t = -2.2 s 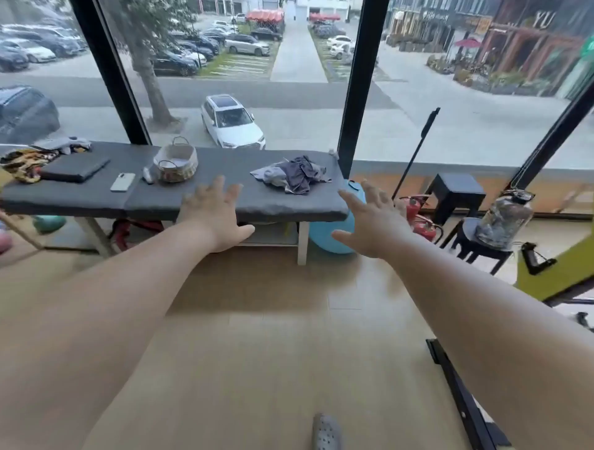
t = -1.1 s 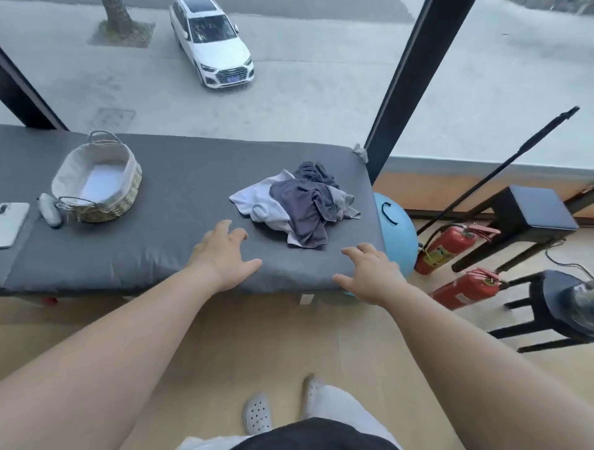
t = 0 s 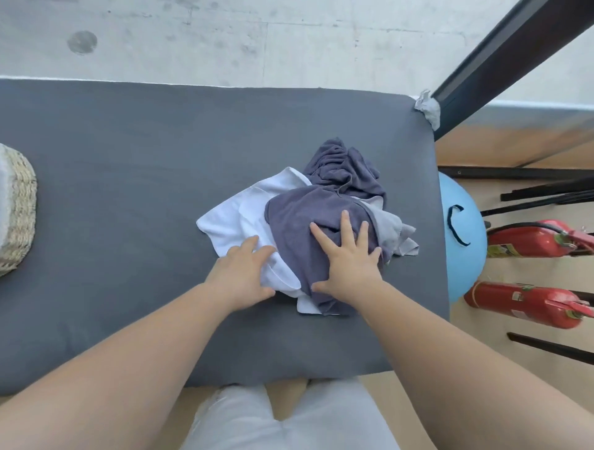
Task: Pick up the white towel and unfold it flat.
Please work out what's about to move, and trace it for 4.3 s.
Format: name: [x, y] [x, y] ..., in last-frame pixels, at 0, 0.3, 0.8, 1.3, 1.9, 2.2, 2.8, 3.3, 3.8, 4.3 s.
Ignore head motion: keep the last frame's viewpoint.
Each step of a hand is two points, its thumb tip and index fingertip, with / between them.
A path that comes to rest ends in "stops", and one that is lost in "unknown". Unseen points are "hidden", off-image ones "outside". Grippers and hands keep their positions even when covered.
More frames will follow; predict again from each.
white towel: [245, 221] [248, 224] [270, 208] [261, 218] [311, 251] [308, 266] outside outside [311, 427] [301, 403]
dark purple towel: [316, 232] [314, 222] [343, 167] [356, 138] stops
left hand: [271, 288]/[272, 251] [252, 260]/[249, 257] [220, 229]/[209, 227] [219, 275]/[237, 267] [263, 302]/[272, 307] [258, 338]/[265, 354] outside outside outside [187, 413]/[184, 434]
right hand: [313, 285]/[314, 222] [331, 265]/[318, 218] [367, 169]/[355, 146] [316, 216]/[303, 158] [404, 268]/[427, 289] [416, 319]/[386, 268] outside outside outside [412, 418]/[400, 425]

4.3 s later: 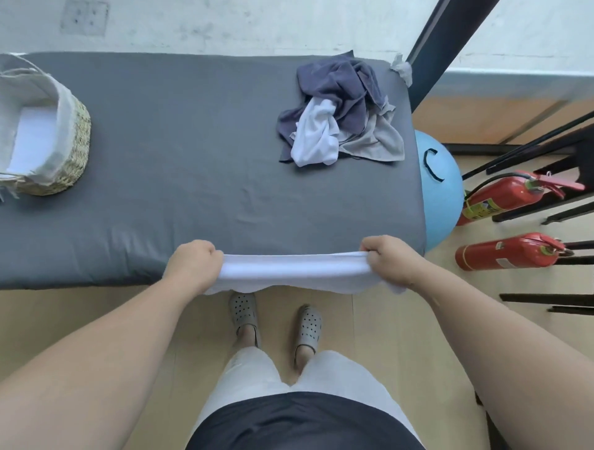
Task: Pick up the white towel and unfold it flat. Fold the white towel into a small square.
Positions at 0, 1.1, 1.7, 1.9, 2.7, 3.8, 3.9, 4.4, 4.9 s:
white towel: [297, 272] [287, 218] [275, 216] [277, 213] [249, 205] [234, 201] [235, 202] [249, 197] [290, 208]
left hand: [208, 253]/[207, 263] [278, 210]/[267, 185] [231, 209]/[225, 189] [208, 225]/[195, 203] [160, 176]/[150, 175] [157, 254]/[149, 259] [156, 253]/[147, 260] [213, 248]/[203, 254] [290, 246]/[284, 253]
right hand: [381, 255]/[372, 262] [304, 208]/[321, 185] [315, 189]/[340, 172] [244, 214]/[256, 189] [227, 217]/[240, 190] [155, 207]/[159, 180] [155, 204]/[166, 183] [203, 170]/[209, 169] [281, 181]/[287, 178]

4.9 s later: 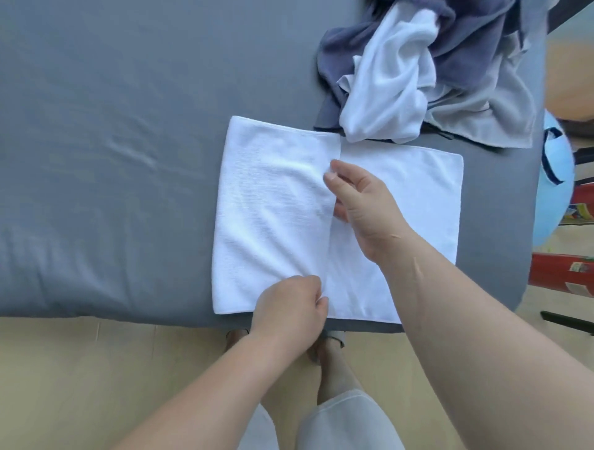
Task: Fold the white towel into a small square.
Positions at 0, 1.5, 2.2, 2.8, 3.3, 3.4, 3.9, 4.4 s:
white towel: [329, 223] [369, 227] [314, 225] [251, 218] [259, 219] [260, 218] [281, 212] [275, 218]
left hand: [323, 287]/[311, 299] [281, 267]/[264, 277] [219, 272]/[198, 280] [196, 263]/[172, 267] [323, 297]/[305, 283] [314, 294]/[303, 285] [310, 299]/[309, 312] [334, 297]/[327, 305]
right hand: [321, 174]/[327, 164] [295, 197]/[295, 173] [205, 170]/[233, 162] [212, 169]/[226, 142] [331, 175]/[335, 152] [327, 180]/[328, 156] [357, 152]/[352, 135] [361, 201]/[359, 168]

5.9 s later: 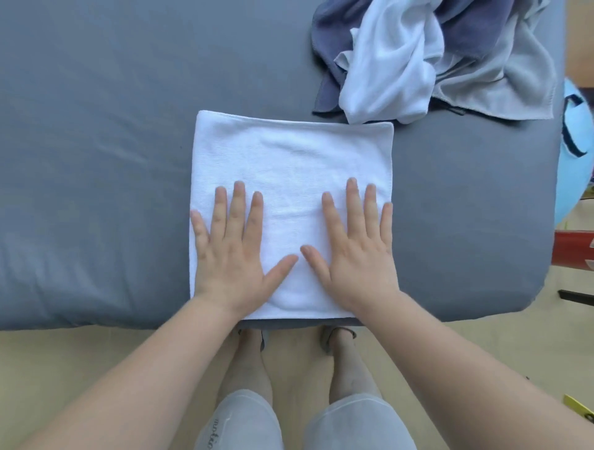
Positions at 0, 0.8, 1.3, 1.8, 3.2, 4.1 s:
white towel: [292, 218] [289, 231] [291, 256] [288, 268] [294, 195] [289, 199]
left hand: [295, 252]/[256, 196] [233, 135]/[232, 132] [201, 262]/[213, 263] [202, 314]/[217, 318] [276, 179]/[261, 132] [230, 212]/[218, 169]
right hand: [306, 244]/[330, 195] [368, 153]/[361, 152] [376, 262]/[363, 271] [376, 299]/[356, 306] [288, 175]/[291, 139] [265, 205]/[298, 151]

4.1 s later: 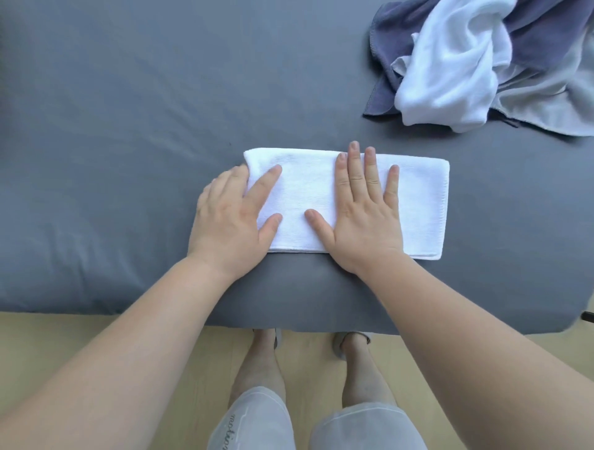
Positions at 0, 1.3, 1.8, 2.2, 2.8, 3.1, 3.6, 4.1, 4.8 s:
white towel: [336, 202] [396, 198] [411, 205] [409, 202] [392, 218] [371, 244] [366, 250] [372, 195] [360, 204]
left hand: [277, 212]/[267, 168] [451, 218]/[458, 182] [436, 228]/[411, 162] [437, 231]/[418, 159] [395, 234]/[349, 169] [357, 251]/[330, 178] [352, 235]/[350, 214] [337, 191]/[357, 160] [355, 233]/[352, 178]
right hand: [311, 207]/[347, 155] [465, 190]/[444, 187] [446, 211]/[453, 210] [420, 210]/[436, 159] [410, 233]/[412, 195] [406, 272]/[413, 240] [391, 249]/[381, 202] [392, 224]/[394, 167] [375, 171]/[393, 126]

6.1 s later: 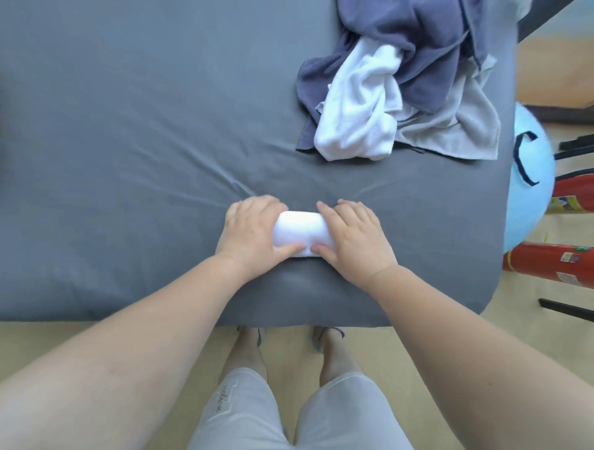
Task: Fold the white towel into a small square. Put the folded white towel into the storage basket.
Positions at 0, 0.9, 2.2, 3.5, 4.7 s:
white towel: [303, 233] [62, 299] outside outside outside
left hand: [299, 241]/[284, 215] outside/[3, 253] outside outside outside
right hand: [314, 244]/[324, 207] [105, 286]/[127, 204] outside outside outside

